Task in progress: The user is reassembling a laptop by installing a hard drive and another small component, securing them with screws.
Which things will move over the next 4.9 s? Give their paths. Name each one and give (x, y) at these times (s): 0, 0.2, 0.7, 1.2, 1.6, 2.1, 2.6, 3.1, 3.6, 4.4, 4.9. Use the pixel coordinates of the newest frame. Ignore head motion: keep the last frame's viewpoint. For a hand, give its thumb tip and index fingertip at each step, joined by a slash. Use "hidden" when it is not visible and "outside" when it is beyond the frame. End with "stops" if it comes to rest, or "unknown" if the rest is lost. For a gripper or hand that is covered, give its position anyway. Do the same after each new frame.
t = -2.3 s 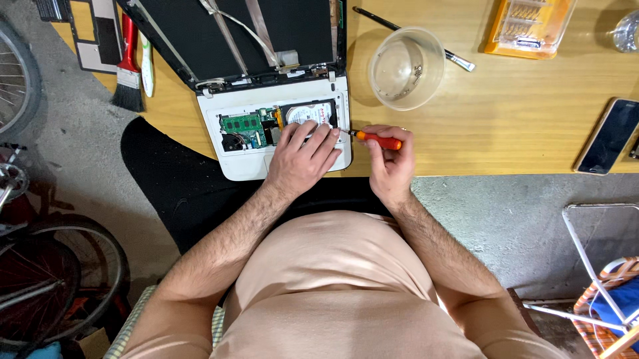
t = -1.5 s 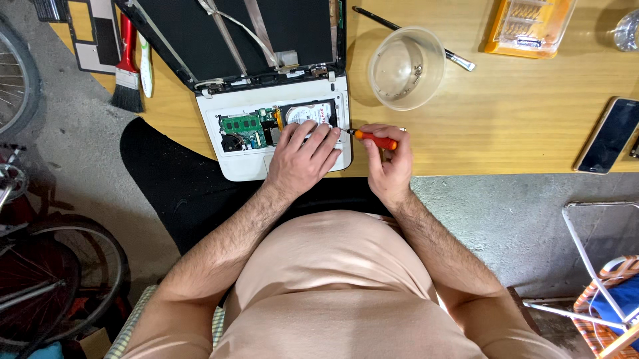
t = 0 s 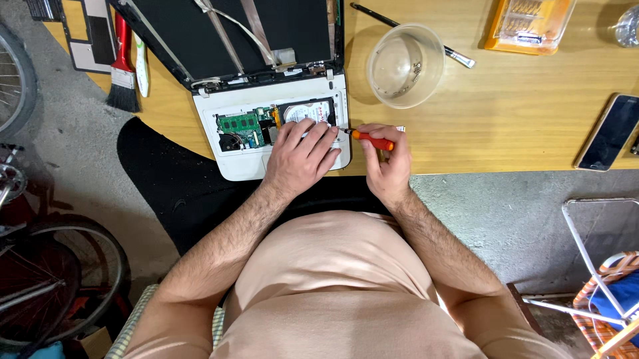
red and orange screwdriver: (371, 139) (371, 139) (372, 139) (359, 141) (344, 137) (346, 137) (343, 137) (345, 138) stops
right hand: (364, 138)/(373, 136) (364, 138)/(373, 136) (364, 138)/(374, 136) (351, 141)/(357, 140) (346, 141)/(369, 150) (344, 154)/(364, 129) (346, 142)/(365, 144) (346, 144)/(364, 141) (350, 139)/(369, 134) (349, 140)/(370, 137) (355, 147)/(363, 136)

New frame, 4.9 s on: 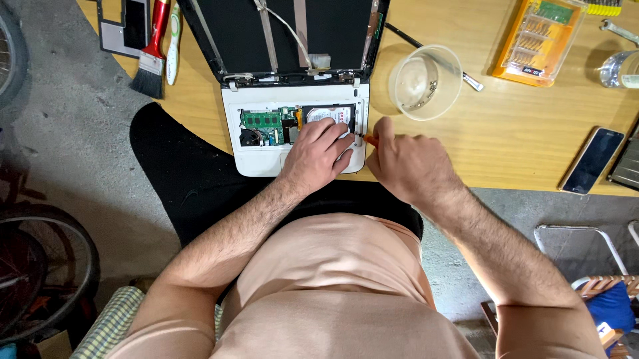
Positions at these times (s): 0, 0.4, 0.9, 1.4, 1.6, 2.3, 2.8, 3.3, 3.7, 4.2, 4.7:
red and orange screwdriver: (370, 140) (367, 135) (370, 138) (396, 162) (399, 168) (396, 144) (358, 149) (413, 150) (433, 124) (436, 131) (436, 131)
small white-labelled wireless card: (409, 143) (409, 143) (409, 143) (409, 143) (409, 143) (409, 143) (409, 143) (409, 143) (409, 143) (385, 149) (357, 157)
left hand: (351, 148)/(353, 137) (352, 148)/(353, 137) (352, 149)/(355, 136) (350, 157)/(353, 140) (319, 177)/(320, 167) (296, 160)/(296, 141) (286, 134)/(285, 121) (309, 148)/(311, 144) (402, 154)/(403, 140) (407, 154)/(404, 149) (357, 164)/(353, 157)
right hand: (377, 149)/(384, 140) (373, 137)/(390, 144) (372, 138)/(391, 141) (409, 163)/(404, 162) (405, 168)/(402, 161) (387, 140)/(379, 152) (339, 152)/(338, 144) (413, 156)/(415, 130) (436, 132)/(445, 120) (416, 160)/(421, 151) (360, 164)/(362, 161)

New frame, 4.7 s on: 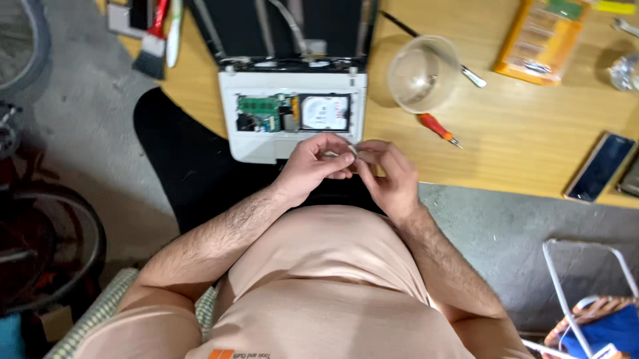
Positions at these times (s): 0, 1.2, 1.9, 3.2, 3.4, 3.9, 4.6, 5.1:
small white-labelled wireless card: (352, 151) (283, 120) (288, 136) (279, 119) stops
left hand: (352, 157)/(350, 151) (268, 138)/(263, 133) (280, 140)/(283, 141) (276, 143)/(271, 151) stops
right hand: (354, 157)/(356, 155) (289, 122)/(293, 121) (296, 137)/(295, 129) (286, 122)/(294, 129) (290, 121)/(293, 125) (289, 125)/(297, 129) (286, 122)/(295, 130) (290, 122)/(292, 126)

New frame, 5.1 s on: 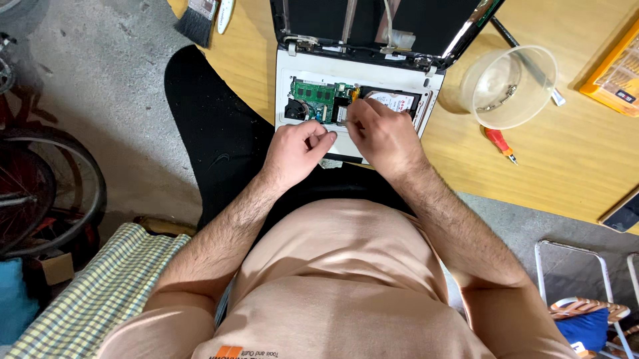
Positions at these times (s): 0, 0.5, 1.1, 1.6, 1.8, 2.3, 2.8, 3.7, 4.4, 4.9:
red and orange screwdriver: (500, 144) (500, 144) (500, 144) (500, 144) (500, 144) (500, 144) (500, 144) (464, 167) (382, 105) (357, 112)
left hand: (331, 136)/(324, 145) (335, 145)/(330, 139) (336, 147)/(337, 126) (338, 151)/(343, 127) (340, 150)/(344, 127) (340, 153)/(346, 128) (341, 153)/(346, 128) (349, 155)/(353, 123) (346, 158)/(352, 128) (345, 158)/(351, 130)
right hand: (352, 116)/(356, 123) (363, 129)/(368, 124) (350, 146)/(354, 137) (352, 153)/(353, 149) (352, 161)/(355, 149) (356, 157)/(355, 147) (361, 179)/(362, 161) (457, 173)/(466, 160) (367, 109)/(380, 95) (350, 116)/(350, 104)

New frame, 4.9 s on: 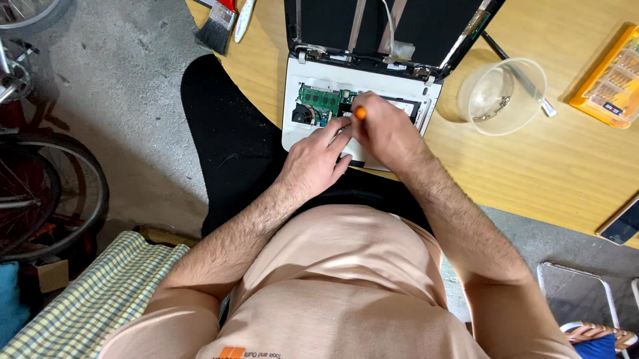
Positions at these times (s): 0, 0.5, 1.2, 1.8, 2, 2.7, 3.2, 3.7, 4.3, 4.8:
red and orange screwdriver: (359, 114) (385, 105) (366, 107) (348, 108) (372, 114) (518, 169) (576, 113) (548, 88) (481, 124) (404, 116)
left hand: (347, 159)/(354, 132) (348, 158)/(353, 130) (347, 158)/(351, 130) (347, 158)/(350, 132) (350, 157)/(355, 129) (360, 146)/(365, 127) (360, 140)/(362, 129) (359, 138)/(362, 128) (358, 139)/(361, 119) (350, 129)/(349, 117)
right hand: (353, 119)/(353, 107) (372, 110)/(382, 98) (359, 115)/(360, 102) (351, 116)/(346, 104) (358, 119)/(359, 107) (472, 163)/(475, 160) (516, 113)/(540, 112) (502, 96)/(523, 88) (459, 121)/(471, 119) (384, 117)/(402, 113)

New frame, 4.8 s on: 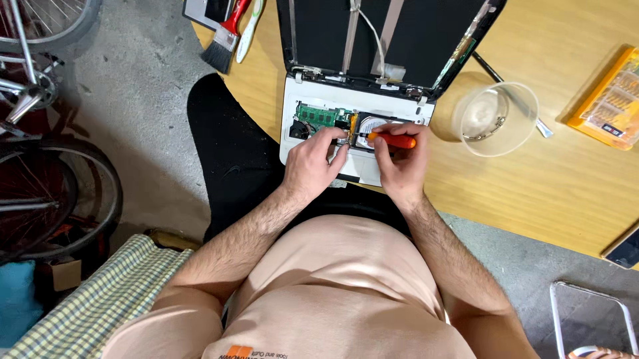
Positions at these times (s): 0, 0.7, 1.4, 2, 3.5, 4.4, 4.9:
red and orange screwdriver: (390, 140) (385, 146) (385, 147) (376, 150) (374, 150) (373, 148) (360, 137)
left hand: (344, 147)/(343, 136) (346, 142)/(349, 136) (344, 140)/(349, 139) (345, 153)/(348, 145) (349, 162)/(351, 138) stops
right hand: (376, 137)/(394, 134) (372, 142)/(388, 141) (373, 143)/(388, 144) (363, 145)/(377, 147) (360, 144)/(374, 143) (360, 143)/(370, 140) (364, 137)/(377, 141)

